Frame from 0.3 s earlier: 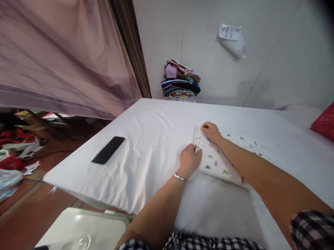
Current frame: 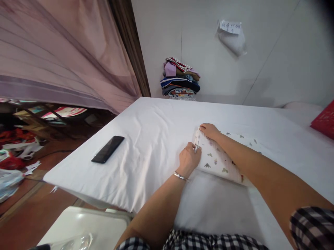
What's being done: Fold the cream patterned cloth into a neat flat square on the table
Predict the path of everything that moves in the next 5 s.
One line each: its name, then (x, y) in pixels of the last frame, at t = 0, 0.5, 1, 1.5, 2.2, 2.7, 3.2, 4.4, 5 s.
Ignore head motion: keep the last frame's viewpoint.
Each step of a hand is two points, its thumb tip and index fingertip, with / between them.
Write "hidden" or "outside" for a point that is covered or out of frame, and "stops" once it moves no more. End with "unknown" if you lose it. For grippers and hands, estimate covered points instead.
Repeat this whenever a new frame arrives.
cream patterned cloth: (222, 154) (222, 154) (221, 155) (224, 154) (233, 155) stops
left hand: (199, 148)/(195, 148) (197, 148)/(195, 149) (210, 157)/(207, 147) (210, 156)/(208, 146) (209, 155)/(207, 148) (216, 137)/(213, 130) (214, 136)/(209, 130) (219, 147)/(214, 139) (219, 148)/(213, 137)
right hand: (200, 128)/(199, 128) (199, 128)/(198, 129) (200, 128)/(200, 128) (195, 137)/(193, 132) (213, 141)/(211, 133) (213, 141)/(212, 133) (234, 140)/(234, 133) (279, 176)/(272, 169) (281, 193)/(276, 184)

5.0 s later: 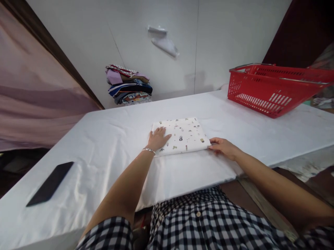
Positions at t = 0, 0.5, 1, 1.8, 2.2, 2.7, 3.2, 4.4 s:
cream patterned cloth: (180, 136) (180, 136) (181, 136) (180, 136) (180, 136) (179, 137) (180, 138) (189, 130)
left hand: (170, 135)/(166, 128) (170, 135)/(166, 128) (170, 135)/(166, 129) (170, 132)/(166, 127) (168, 129)/(163, 125) (153, 132)/(149, 130) (157, 134)/(154, 136) (162, 139)/(162, 143)
right hand: (209, 147)/(207, 144) (208, 149)/(209, 147) (209, 146)/(212, 150) (185, 133)/(186, 126) (184, 127)/(185, 121) (199, 127)/(200, 123) (197, 131)/(201, 127) unknown

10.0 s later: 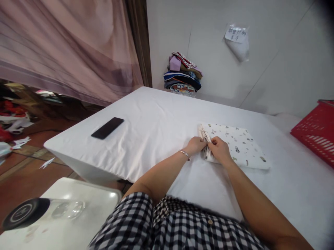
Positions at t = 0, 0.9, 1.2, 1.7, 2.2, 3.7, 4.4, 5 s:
left hand: (206, 144)/(204, 148) (206, 143)/(208, 145) (206, 140)/(206, 144) (205, 137)/(204, 140) (204, 134)/(203, 137) unknown
right hand: (210, 144)/(210, 144) (208, 145)/(210, 145) (211, 144)/(210, 144) (212, 143)/(212, 143) (212, 143)/(211, 143) (206, 132)/(205, 131) (204, 130)/(203, 129) (203, 133)/(204, 127)

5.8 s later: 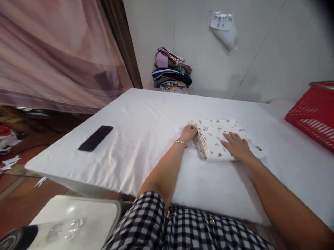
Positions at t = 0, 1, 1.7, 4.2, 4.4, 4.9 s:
right hand: (222, 141)/(223, 135) (258, 143)/(257, 149) (257, 142)/(258, 149) unknown

